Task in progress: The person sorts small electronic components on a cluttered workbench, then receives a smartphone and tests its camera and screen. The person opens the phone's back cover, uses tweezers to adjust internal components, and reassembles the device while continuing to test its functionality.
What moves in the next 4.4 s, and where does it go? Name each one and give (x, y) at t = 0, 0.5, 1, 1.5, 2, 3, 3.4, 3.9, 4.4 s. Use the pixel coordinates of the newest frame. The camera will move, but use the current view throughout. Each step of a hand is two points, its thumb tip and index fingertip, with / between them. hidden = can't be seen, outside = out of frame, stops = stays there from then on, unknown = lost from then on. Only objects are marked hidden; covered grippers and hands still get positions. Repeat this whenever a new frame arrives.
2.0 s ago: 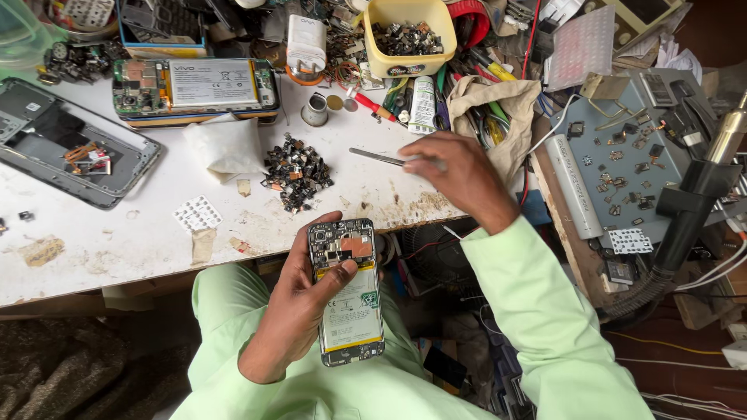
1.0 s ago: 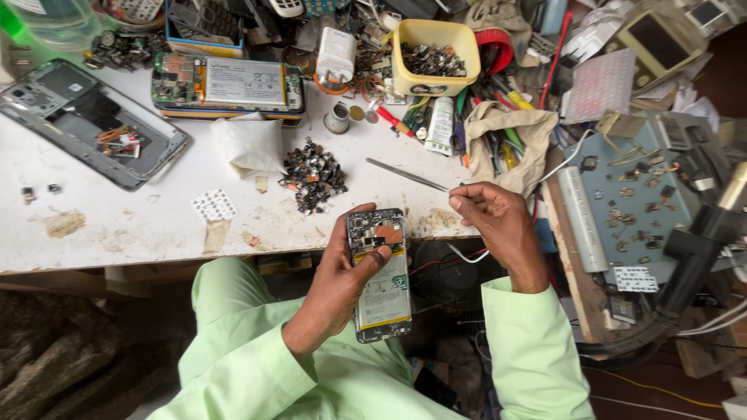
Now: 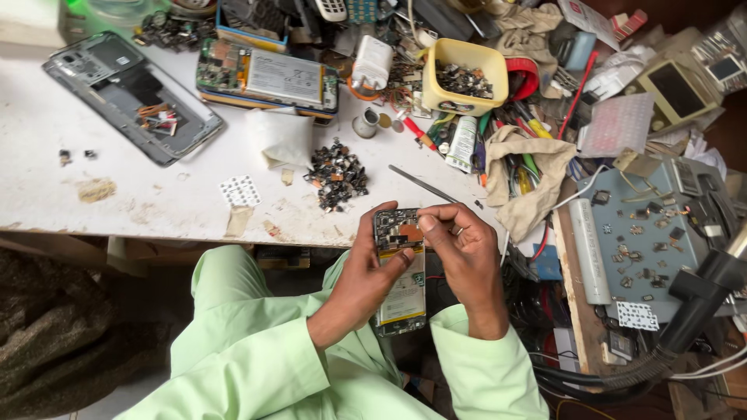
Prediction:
left hand: (410, 254)/(394, 204) (405, 252)/(394, 201) (406, 252)/(398, 203) (407, 256)/(400, 209) (405, 256)/(395, 199) (404, 263)/(396, 193) (402, 267)/(401, 200) (403, 266)/(399, 198) (401, 256)/(396, 202)
right hand: (428, 220)/(423, 216) (405, 212)/(409, 205) (415, 214)/(411, 198) (410, 223)/(402, 204) (407, 218)/(400, 206) (422, 218)/(420, 186) (424, 224)/(425, 186) (412, 219)/(420, 185) (426, 227)/(432, 202)

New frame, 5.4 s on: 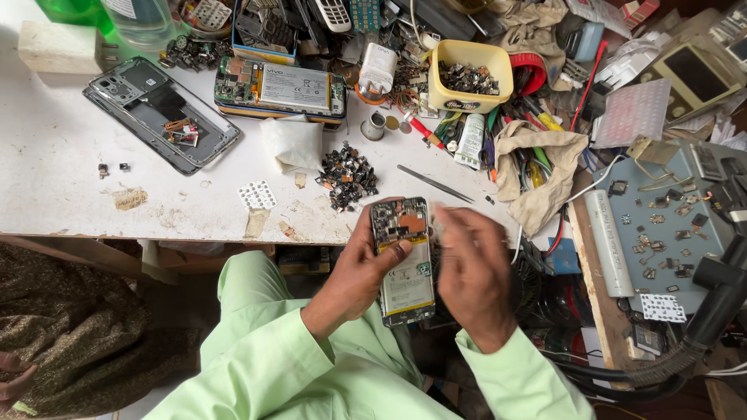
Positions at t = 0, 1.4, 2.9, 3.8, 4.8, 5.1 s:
smartphone with back cover removed: (404, 261) (408, 236) (388, 239) (382, 234) stops
left hand: (408, 245)/(400, 205) (405, 275)/(416, 194) (384, 211)/(389, 164) (384, 204)/(382, 155) stops
right hand: (445, 239)/(442, 209) (404, 304)/(428, 256) (424, 266)/(416, 249) (414, 242)/(415, 241) stops

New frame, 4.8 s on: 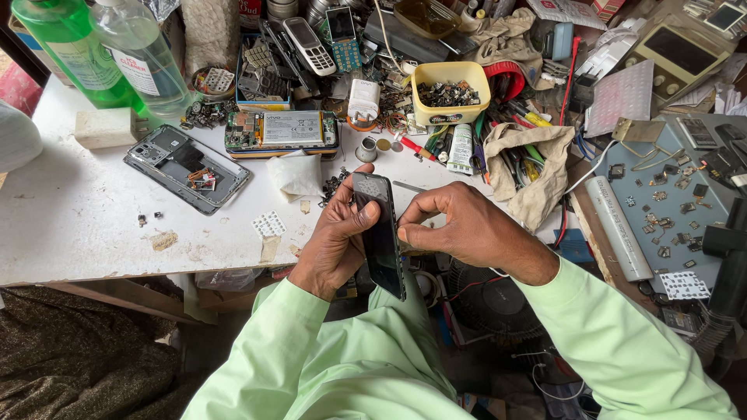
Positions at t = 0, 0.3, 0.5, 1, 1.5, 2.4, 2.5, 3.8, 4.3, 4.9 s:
smartphone with back cover removed: (379, 236) (379, 234) (378, 232) (388, 201) (366, 201) (337, 180) (337, 182) (335, 185) (338, 187) (349, 187)
left hand: (374, 205)/(370, 165) (374, 205)/(370, 165) (370, 200)/(364, 163) (336, 167)/(369, 159) (326, 189)/(387, 185) (295, 172)/(351, 159) (296, 174)/(351, 160) (297, 179)/(351, 163) (296, 179)/(352, 164) (308, 177)/(364, 164)
right hand: (403, 236)/(405, 236) (404, 234)/(406, 234) (406, 239)/(401, 230) (422, 259)/(406, 229) (409, 279)/(409, 230) (385, 209)/(388, 200) (384, 213)/(382, 205) (371, 275)/(361, 223) (374, 283)/(364, 236) (407, 230)/(407, 219)

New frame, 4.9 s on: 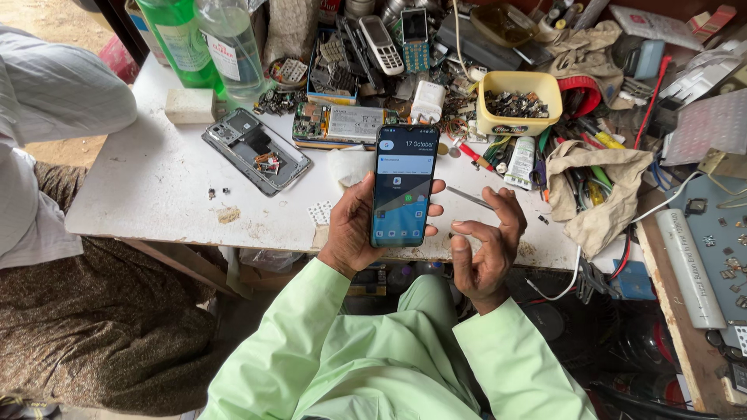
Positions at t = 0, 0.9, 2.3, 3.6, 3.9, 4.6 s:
smartphone with back cover removed: (404, 186) (400, 186) (412, 179) (417, 158) stops
left hand: (366, 171)/(421, 165) (362, 172)/(419, 166) (370, 162)/(432, 158) (379, 143)/(438, 138) (382, 140)/(438, 136) (378, 139)/(434, 134)

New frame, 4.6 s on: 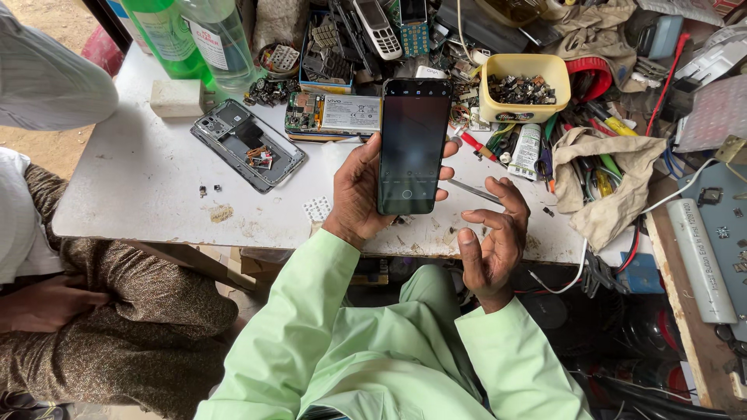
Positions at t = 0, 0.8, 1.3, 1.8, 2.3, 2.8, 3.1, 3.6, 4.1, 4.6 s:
right hand: (464, 229)/(467, 215) (454, 232)/(458, 212) (429, 242)/(431, 216) (423, 250)/(428, 208) (425, 253)/(426, 217) (426, 253)/(429, 218) (426, 252)/(432, 215) (423, 255)/(421, 212) (427, 254)/(428, 220) (431, 237)/(435, 215)

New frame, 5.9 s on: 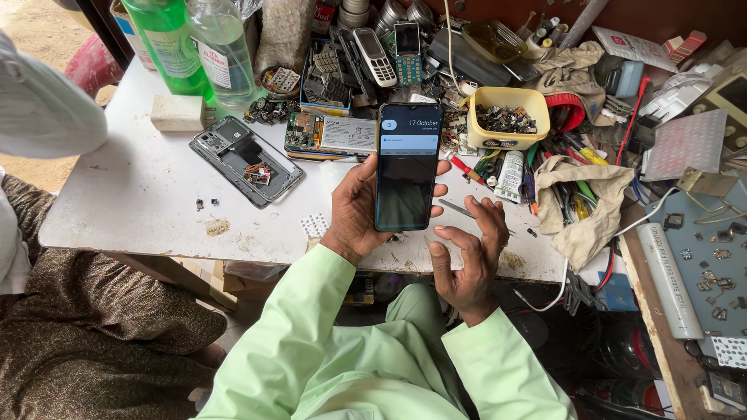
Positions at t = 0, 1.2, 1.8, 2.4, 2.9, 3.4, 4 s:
right hand: (433, 243)/(442, 229) (410, 261)/(415, 220) (446, 256)/(452, 224) (444, 258)/(450, 226) (414, 264)/(419, 223) (422, 272)/(429, 236) (407, 275)/(415, 236)

